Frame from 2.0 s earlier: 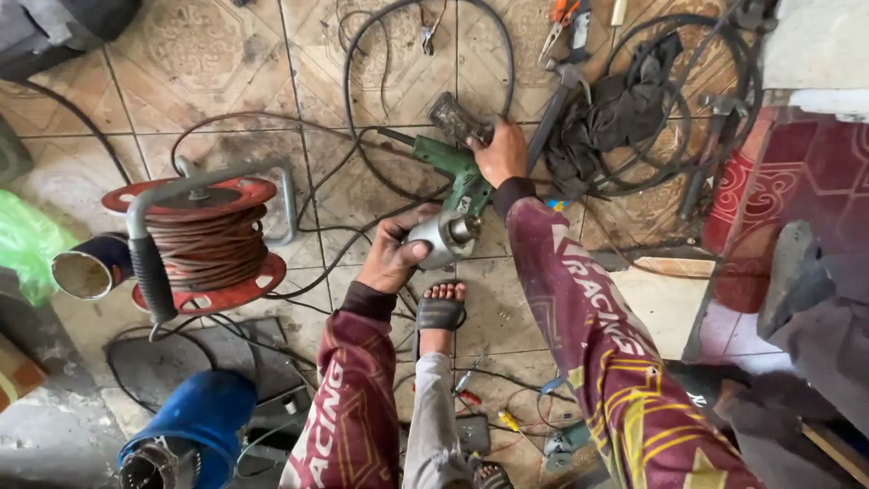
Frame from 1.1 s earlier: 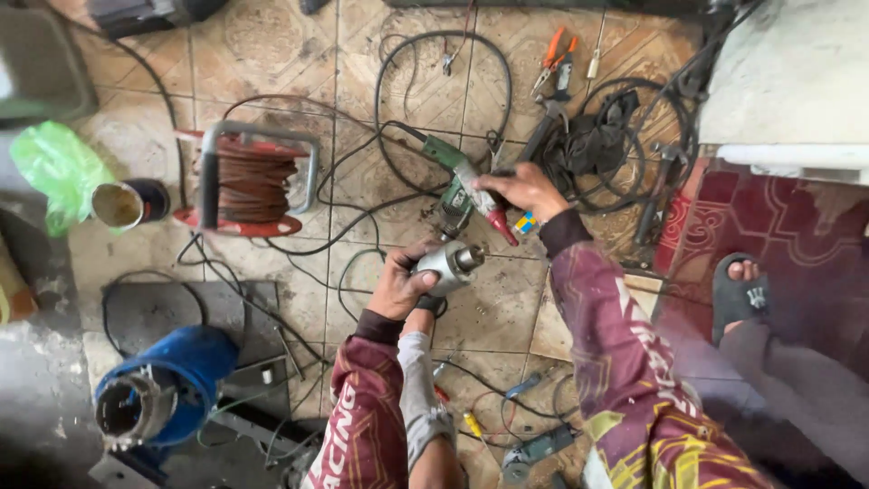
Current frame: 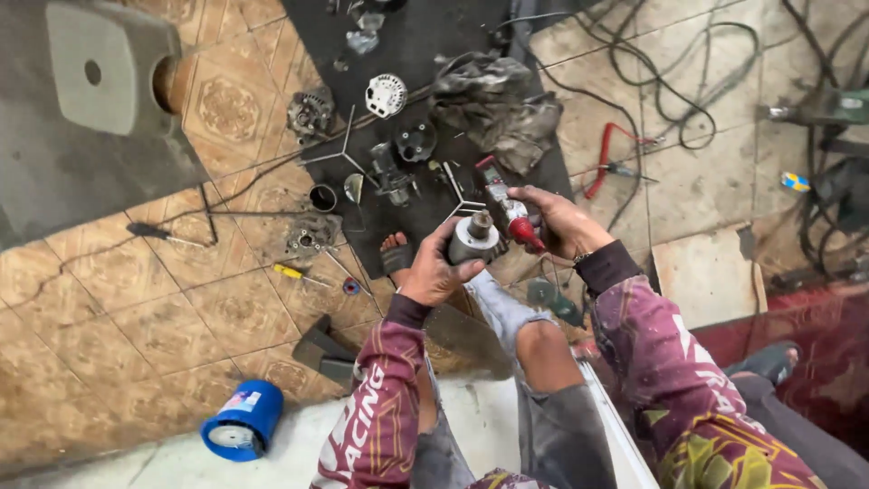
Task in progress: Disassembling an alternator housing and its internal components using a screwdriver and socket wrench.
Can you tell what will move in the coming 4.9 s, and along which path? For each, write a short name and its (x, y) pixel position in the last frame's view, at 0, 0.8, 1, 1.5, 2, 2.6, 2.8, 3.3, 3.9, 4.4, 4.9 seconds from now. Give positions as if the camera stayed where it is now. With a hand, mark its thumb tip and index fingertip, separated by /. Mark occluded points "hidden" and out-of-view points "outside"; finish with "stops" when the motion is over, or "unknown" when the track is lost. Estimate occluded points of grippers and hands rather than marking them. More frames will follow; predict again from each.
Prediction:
cylindrical metal starter solenoid: (474, 238) (430, 247) (436, 251) (438, 262) (419, 273) (422, 266) stops
oil bottle with red nozzle: (512, 211) (468, 204) (454, 205) (454, 205) (447, 203) (466, 236) (457, 250) (437, 259) (438, 261) (438, 260) (464, 245)
left hand: (489, 267)/(480, 227) (440, 265)/(431, 240) (446, 268)/(434, 241) (449, 276)/(435, 252) (434, 280)/(417, 243) (432, 275)/(426, 247) (437, 278)/(431, 249) (437, 281)/(431, 250) (437, 278)/(430, 246) (438, 273)/(429, 243) (438, 269)/(429, 240)
right hand: (513, 189)/(518, 198) (462, 191)/(473, 203) (463, 188)/(470, 202) (500, 323)/(514, 335) (466, 204)/(457, 186) (495, 234)/(476, 216) (490, 245)/(471, 229) (467, 247)/(450, 234) (471, 254)/(453, 240) (471, 257)/(454, 240) (491, 242)/(474, 228)

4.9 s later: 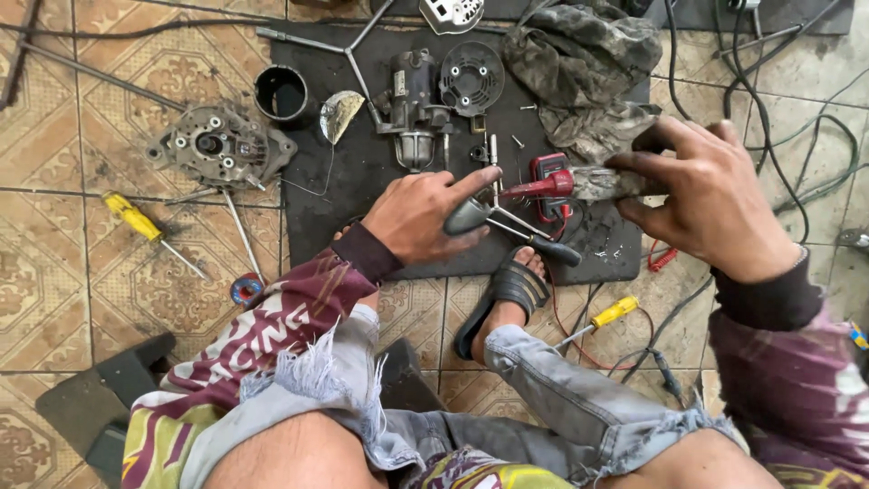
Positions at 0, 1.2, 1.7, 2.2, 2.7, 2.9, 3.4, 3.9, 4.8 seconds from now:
cylindrical metal starter solenoid: (467, 216) (477, 192) (515, 225) (489, 190) (513, 165) (507, 163) (503, 172) (469, 237) (449, 216)
oil bottle with red nozzle: (584, 183) (565, 120) (553, 126) stops
starter motor body: (414, 110) (414, 110) (414, 110) (414, 110) (414, 110) (419, 98) (421, 118) (397, 164) (411, 176)
left hand: (481, 228)/(495, 166) (493, 216)/(502, 157) (530, 275)/(545, 238) (475, 224)/(437, 139) (428, 205)/(434, 180) (417, 44)/(368, 23) (440, 105)/(407, 53) (413, 192)/(392, 119) (398, 199)/(410, 135)
right hand: (622, 200)/(607, 162) (554, 144)/(592, 119) (505, 263)/(532, 165) (471, 240)/(477, 191) (494, 202)/(505, 174) (495, 199)/(509, 154) (489, 200)/(514, 156) (471, 264)/(475, 226) (434, 241)/(470, 219)

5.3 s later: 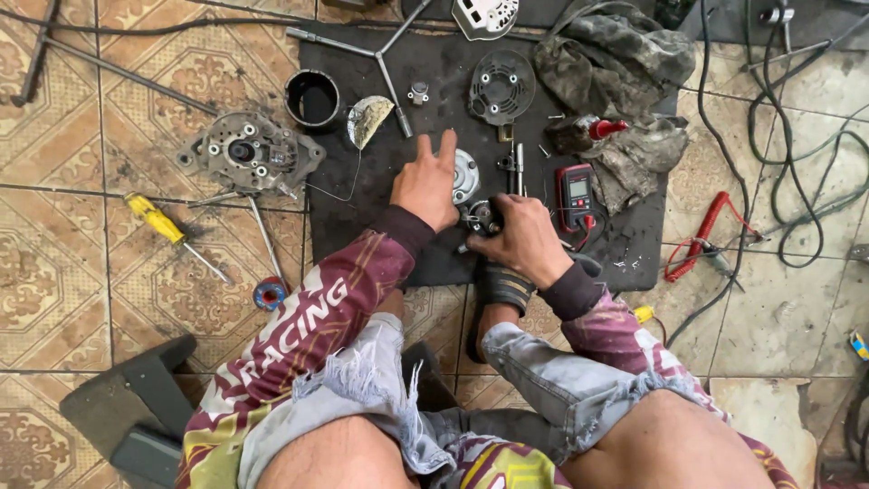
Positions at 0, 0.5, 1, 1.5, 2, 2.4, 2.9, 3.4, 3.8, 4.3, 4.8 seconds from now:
cylindrical metal starter solenoid: (490, 217) (491, 208) (493, 202) (492, 200) (486, 189) (484, 188) (483, 182) (480, 183) stops
starter motor body: (462, 185) (477, 178) (475, 175) (470, 175) (458, 177) (453, 182) (446, 174) (444, 174) (441, 168) (453, 177) (449, 177)
left hand: (440, 200)/(449, 133) (451, 203)/(486, 176) (464, 205)/(480, 175) (480, 202)/(482, 191) (478, 190)/(468, 182) (476, 196)/(466, 195) (470, 189)/(465, 192) (468, 189)/(457, 193) (484, 193)/(471, 194) (469, 191)/(456, 188) (461, 190)/(461, 175)
right hand: (469, 238)/(497, 215) (475, 231)/(496, 196) (470, 222)/(500, 189) (485, 232)/(488, 179) (479, 223)/(486, 171) (478, 219)/(484, 167) (481, 216)/(480, 165) (482, 216)/(476, 165) (482, 219)/(477, 168) (478, 219)/(478, 167) (475, 217)/(471, 161)

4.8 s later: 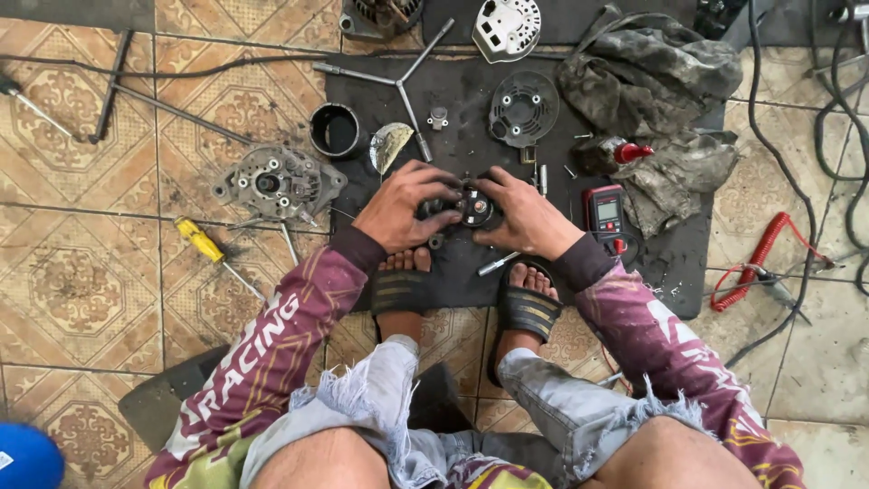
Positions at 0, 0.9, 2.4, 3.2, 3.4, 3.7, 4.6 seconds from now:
cylindrical metal starter solenoid: (477, 208) (487, 210) (471, 223) (477, 236) (475, 238) hidden hidden
starter motor body: (437, 206) (445, 215) (451, 225) (476, 215) stops
left hand: (456, 216)/(457, 201) (466, 222)/(456, 209) (446, 242)/(458, 182) (457, 244)/(480, 207) (459, 242)/(479, 206) (470, 238)/(485, 205) (472, 239)/(479, 202)
right hand: (475, 240)/(473, 185) (485, 240)/(474, 190) (472, 251)/(467, 196) (482, 262)/(499, 245) (498, 255)/(503, 247) (494, 239)/(491, 230) (485, 227)/(487, 225)

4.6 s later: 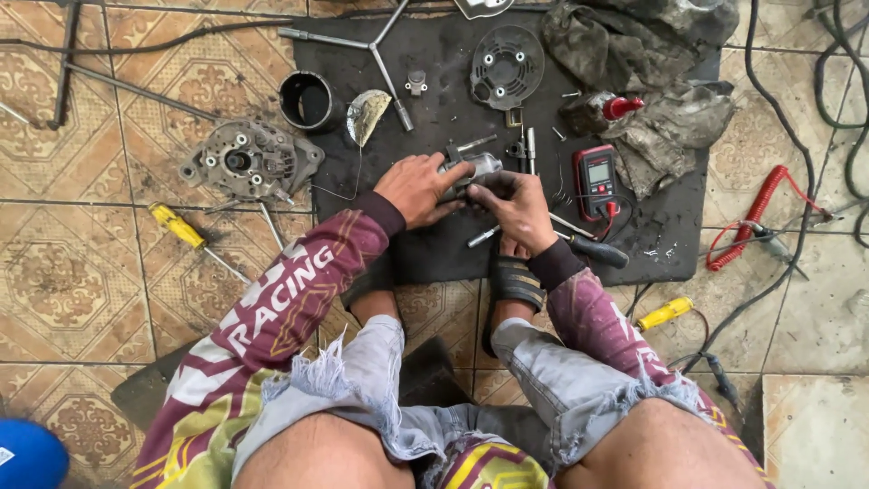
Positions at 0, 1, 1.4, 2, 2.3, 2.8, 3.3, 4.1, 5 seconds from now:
starter motor body: (459, 174) (460, 174) (460, 175) (458, 174) (459, 173) (460, 169) (425, 168) (448, 191) (449, 191)
left hand: (460, 205)/(465, 164) (463, 184)/(474, 170) (457, 183)/(473, 171) (467, 201)/(470, 171) (466, 196)/(470, 168) (454, 201)/(467, 163) (424, 194)/(414, 160) (460, 217)/(467, 192) (456, 206)/(472, 191)
right hand: (472, 192)/(474, 189) (474, 197)/(477, 196) (472, 195)/(476, 200) (469, 195)/(474, 198) (467, 194)/(472, 197) (465, 183)/(471, 197) (448, 217)/(456, 197) (470, 187)/(466, 182) (454, 178)/(468, 190)

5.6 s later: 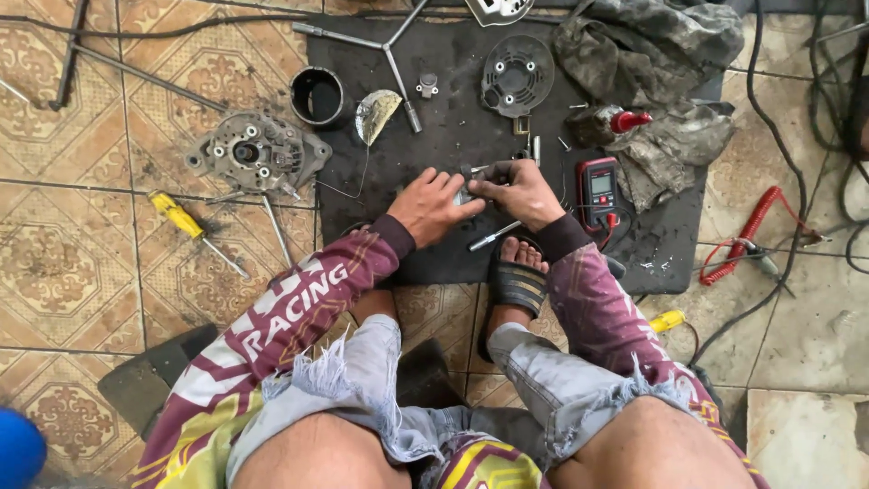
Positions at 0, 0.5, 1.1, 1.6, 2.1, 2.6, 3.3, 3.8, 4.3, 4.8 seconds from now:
starter motor body: (460, 194) (484, 185) (476, 190) (464, 197) stops
black-handled screwdriver: (611, 265) (625, 252) (715, 265) (580, 204) (562, 189) (565, 195) (566, 195) (566, 197) (578, 191) (576, 192)
left hand: (464, 206)/(484, 196) (477, 212)/(489, 186) (468, 223)/(478, 196) stops
right hand: (473, 186)/(479, 186) (611, 267)/(626, 255) (651, 267)/(663, 244) (581, 212)/(587, 183) (580, 204)/(588, 175) (596, 173)/(583, 181) (602, 181)/(593, 160) (590, 191)/(593, 155) stops

